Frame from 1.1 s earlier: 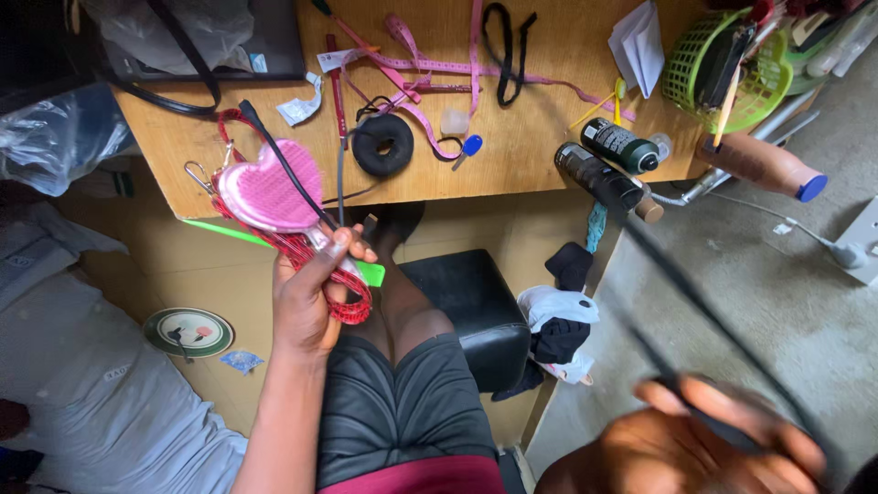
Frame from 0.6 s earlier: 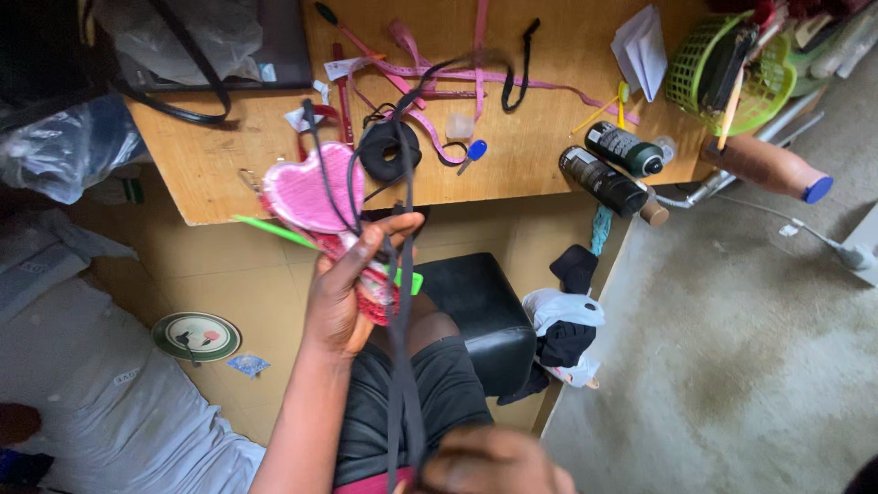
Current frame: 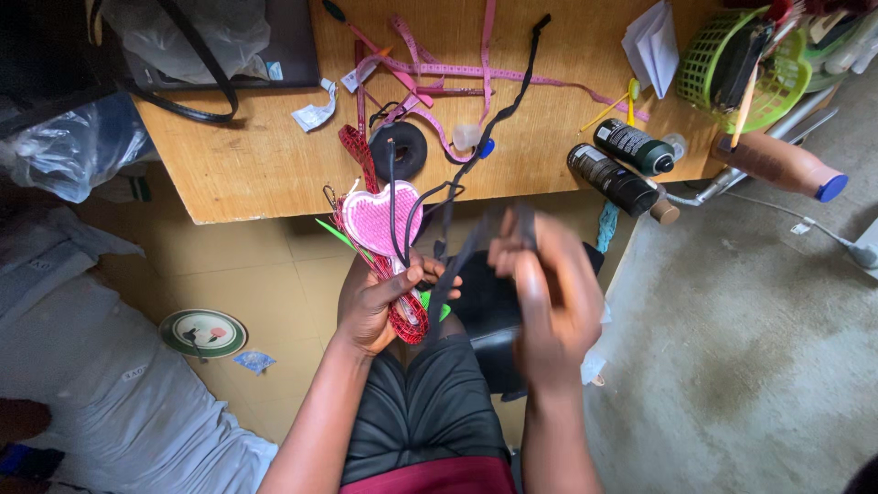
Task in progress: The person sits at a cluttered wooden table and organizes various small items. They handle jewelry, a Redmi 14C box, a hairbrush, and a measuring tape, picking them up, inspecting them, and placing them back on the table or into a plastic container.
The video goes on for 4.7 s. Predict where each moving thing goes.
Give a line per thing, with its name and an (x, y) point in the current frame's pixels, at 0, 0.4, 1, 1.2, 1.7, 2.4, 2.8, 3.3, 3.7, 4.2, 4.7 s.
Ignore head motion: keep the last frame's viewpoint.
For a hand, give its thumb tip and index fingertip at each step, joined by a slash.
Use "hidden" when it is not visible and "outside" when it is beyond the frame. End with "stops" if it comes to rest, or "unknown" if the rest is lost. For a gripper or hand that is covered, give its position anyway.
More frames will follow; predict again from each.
bundle of pink heart hairbrush, red leash, green comb and cable: (384, 244) (396, 239) (365, 240) (371, 251) (370, 313) (298, 347) (269, 323) (264, 242) (275, 208) (285, 212) (285, 212)
black shoelace: (466, 233) (457, 190) (469, 232) (434, 255) (425, 315) (335, 336) (305, 316) (290, 239) (298, 212) (312, 209) (312, 209)
left hand: (414, 271)/(421, 267) (426, 287)/(422, 271) (404, 294)/(403, 291) (407, 304)/(411, 291) (380, 367)/(395, 343) (335, 348)/(336, 334) (318, 324)/(312, 311) (308, 240)/(297, 232) (306, 211)/(293, 208) (288, 209)/(270, 196) (292, 276)/(310, 256)
right hand: (525, 265)/(519, 239) (477, 180)/(461, 196) (526, 229)/(523, 218) (441, 322)/(451, 305) (483, 290)/(466, 270) (369, 306)/(338, 292) (338, 279)/(315, 276) (315, 198)/(306, 199) (314, 174)/(308, 167) (352, 180)/(357, 169) (372, 265)/(348, 249)

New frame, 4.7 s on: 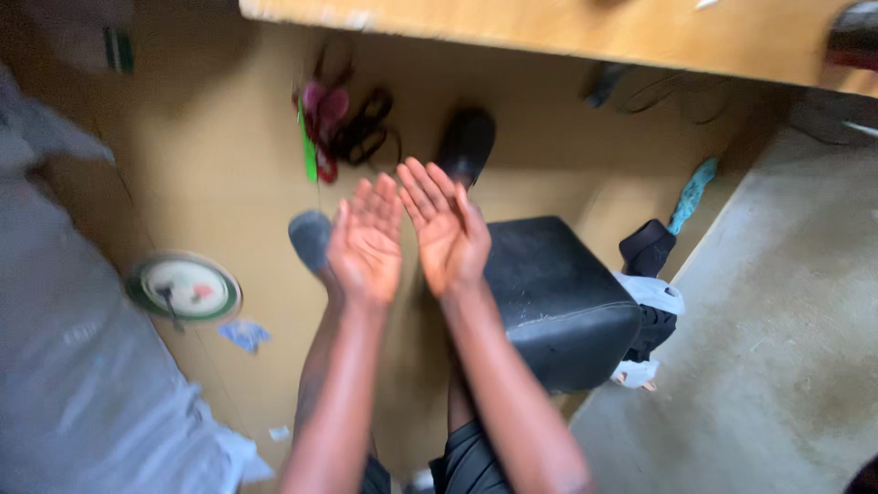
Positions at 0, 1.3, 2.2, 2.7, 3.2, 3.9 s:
key with blue head: (672, 7) (672, 7) (672, 7) (672, 7) (672, 7) outside
left hand: (339, 205)/(364, 181) (627, 68)/(647, 56) outside outside outside outside
right hand: (464, 192)/(430, 169) (755, 132)/(727, 81) outside outside outside (677, 61)/(642, 71)

